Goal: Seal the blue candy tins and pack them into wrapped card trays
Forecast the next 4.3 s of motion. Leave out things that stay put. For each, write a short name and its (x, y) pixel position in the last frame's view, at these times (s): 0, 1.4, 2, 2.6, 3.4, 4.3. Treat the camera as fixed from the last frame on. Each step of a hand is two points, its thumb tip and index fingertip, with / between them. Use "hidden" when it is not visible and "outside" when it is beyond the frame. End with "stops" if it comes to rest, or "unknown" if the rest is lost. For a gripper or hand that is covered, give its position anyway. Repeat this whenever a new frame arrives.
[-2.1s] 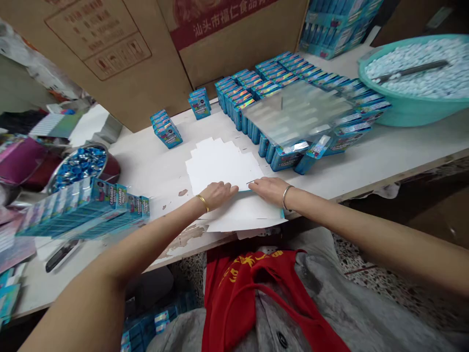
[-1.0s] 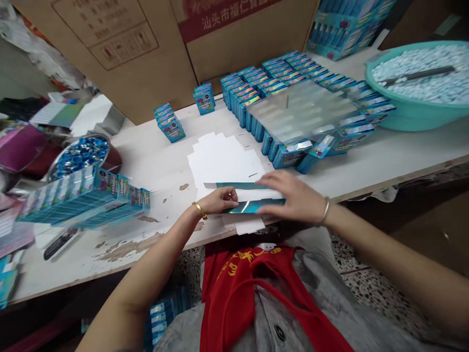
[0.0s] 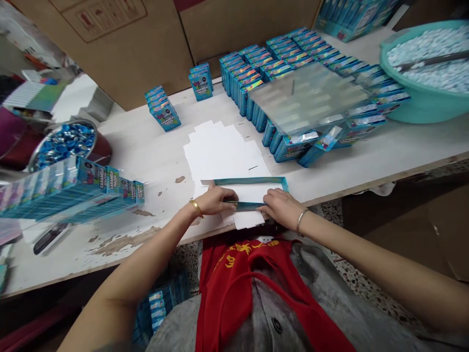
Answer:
blue and white card tray: (245, 194) (236, 194) (232, 187) (232, 183) (230, 181) (224, 175)
left hand: (236, 208)/(237, 205) (195, 207)/(218, 203) (237, 216)/(232, 217) (238, 223)/(238, 205) (233, 206)/(219, 195) (232, 209)/(234, 203)
right hand: (259, 207)/(266, 207) (234, 238)/(233, 225) (256, 214)/(244, 212) (254, 215)/(242, 204) (247, 217)/(234, 206) (241, 213)/(234, 198)

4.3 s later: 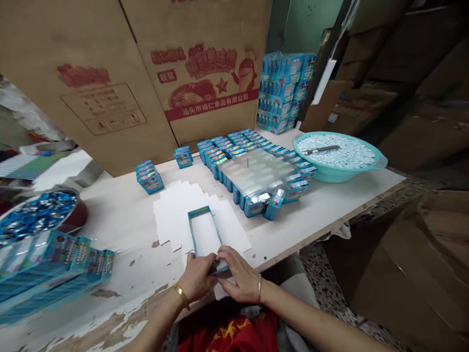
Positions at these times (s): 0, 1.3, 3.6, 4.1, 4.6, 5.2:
blue and white card tray: (207, 238) (204, 235) hidden hidden (208, 234) (201, 229)
bunch of three blue candy tins: (149, 177) (147, 181) (195, 199) stops
bunch of three blue candy tins: (183, 157) (183, 157) (183, 157) (190, 160) (175, 216) (202, 233)
left hand: (215, 275)/(217, 268) (150, 194)/(145, 172) (190, 168)/(188, 144) (192, 164)/(185, 143) (179, 231)/(153, 182) (197, 250)/(204, 211)
right hand: (224, 280)/(216, 262) (217, 237)/(212, 222) unknown

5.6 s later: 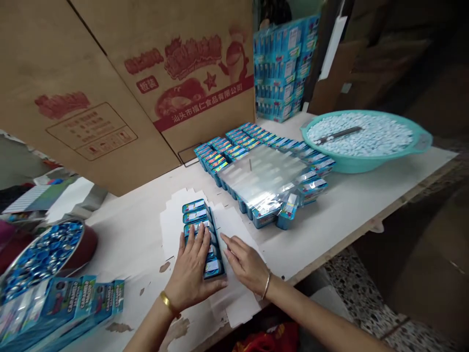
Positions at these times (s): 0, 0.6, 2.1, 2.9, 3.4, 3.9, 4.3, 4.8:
blue and white card tray: (206, 244) (201, 248) (201, 248) (206, 264) (207, 318) outside outside (206, 331)
bunch of three blue candy tins: (196, 217) (196, 217) (196, 217) (198, 222) (203, 266) (208, 322) (216, 309) (205, 283)
bunch of three blue candy tins: (207, 254) (197, 256) (197, 256) (204, 262) (203, 330) outside outside outside
clear plastic sleeve: (262, 176) (262, 172) (267, 247) (234, 249) (219, 257) (217, 248) (209, 249) (216, 243)
left hand: (223, 282)/(212, 230) (248, 265)/(244, 235) (234, 347)/(252, 291) unknown
right hand: (226, 248)/(218, 229) (243, 178)/(241, 175) (294, 311)/(271, 259) (218, 265)/(209, 247) (214, 289)/(198, 276) (218, 282)/(215, 285) (220, 279)/(210, 275) (224, 272)/(208, 255)

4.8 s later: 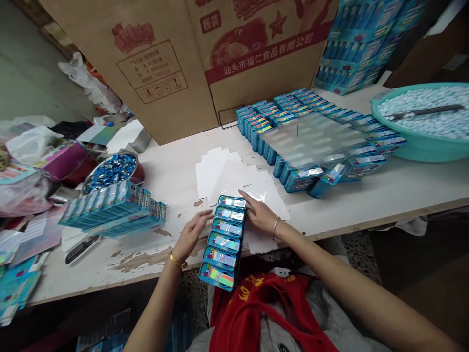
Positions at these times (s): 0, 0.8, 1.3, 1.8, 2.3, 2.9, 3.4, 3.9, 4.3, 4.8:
blue and white card tray: (226, 245) (225, 246) (225, 246) (225, 246) (206, 277) (213, 238) (204, 244) (171, 268) (34, 248) (72, 211)
bunch of three blue candy tins: (229, 215) (229, 215) (229, 215) (229, 215) (184, 253) (194, 234) (180, 242) (144, 266) outside (51, 209)
bunch of three blue candy tins: (221, 259) (221, 260) (221, 260) (221, 260) (217, 289) (229, 229) (220, 238) (186, 259) (62, 222) (89, 195)
clear plastic sleeve: (245, 188) (239, 183) (237, 185) (233, 213) (199, 269) (211, 227) (203, 235) (171, 258) (38, 227) (71, 199)
left hand: (209, 218)/(216, 214) (216, 196)/(212, 202) (213, 205)/(210, 214) (210, 228)/(208, 236) (220, 313)/(224, 319) (173, 236)/(175, 240) (163, 246)/(157, 258) (121, 280)/(117, 294) outside (10, 221)/(4, 223)
right hand: (249, 210)/(237, 194) (247, 204)/(246, 211) (250, 216)/(253, 222) (246, 239)/(247, 248) (245, 271)/(252, 281) (239, 231)/(254, 241) (238, 239)/(249, 249) (203, 260)/(219, 266) (59, 223)/(100, 226) (69, 190)/(91, 192)

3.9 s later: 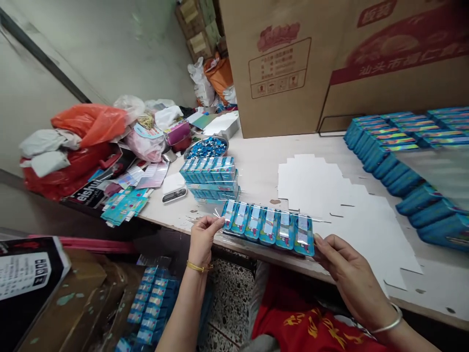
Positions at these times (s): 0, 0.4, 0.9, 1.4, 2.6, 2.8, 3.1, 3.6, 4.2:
blue and white card tray: (267, 232) (200, 166) (199, 157) (198, 142) stops
bunch of three blue candy tins: (242, 218) (174, 157) (184, 150) (186, 138) stops
bunch of three blue candy tins: (286, 231) (218, 156) (213, 148) (212, 135) stops
clear plastic sleeve: (264, 224) (198, 155) (199, 148) (199, 135) stops
white die-cut card tray blank: (309, 184) (309, 184) (309, 184) (309, 184) (337, 185) (355, 222) (349, 231) (352, 230) (353, 224)
left hand: (225, 219)/(217, 228) (155, 159)/(146, 165) (169, 149)/(165, 150) (169, 144)/(155, 139) (339, 216)/(331, 224) (364, 275)/(369, 283) (327, 294)/(340, 262) (341, 257)/(330, 261) (346, 261)/(343, 260)
right hand: (315, 239)/(323, 257) (237, 151)/(252, 166) (214, 138)/(226, 143) (254, 147)/(258, 150) (397, 262)/(408, 229) (405, 285)/(381, 265) (399, 276)/(378, 268) (408, 288)/(387, 278) (388, 293)/(361, 269)

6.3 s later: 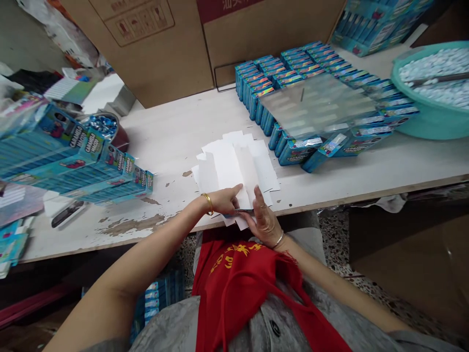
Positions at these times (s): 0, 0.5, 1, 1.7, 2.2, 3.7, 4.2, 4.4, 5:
white die-cut card tray blank: (229, 177) (214, 173) (235, 199) (235, 200) (237, 203) (231, 184) stops
left hand: (240, 216)/(243, 186) (240, 208)/(243, 203) (223, 178)/(227, 175) (216, 184)/(227, 178) (225, 189)/(225, 185) (226, 195)/(230, 196) (227, 202)/(231, 196) (226, 200)/(228, 194) (228, 192)/(232, 192)
right hand: (248, 213)/(260, 201) (239, 196)/(232, 168) (270, 193)/(242, 187) (265, 189)/(244, 182) (252, 192)/(251, 187) (251, 167)/(242, 163) (253, 195)/(248, 194) (253, 195)/(253, 196) (248, 196)/(254, 196)

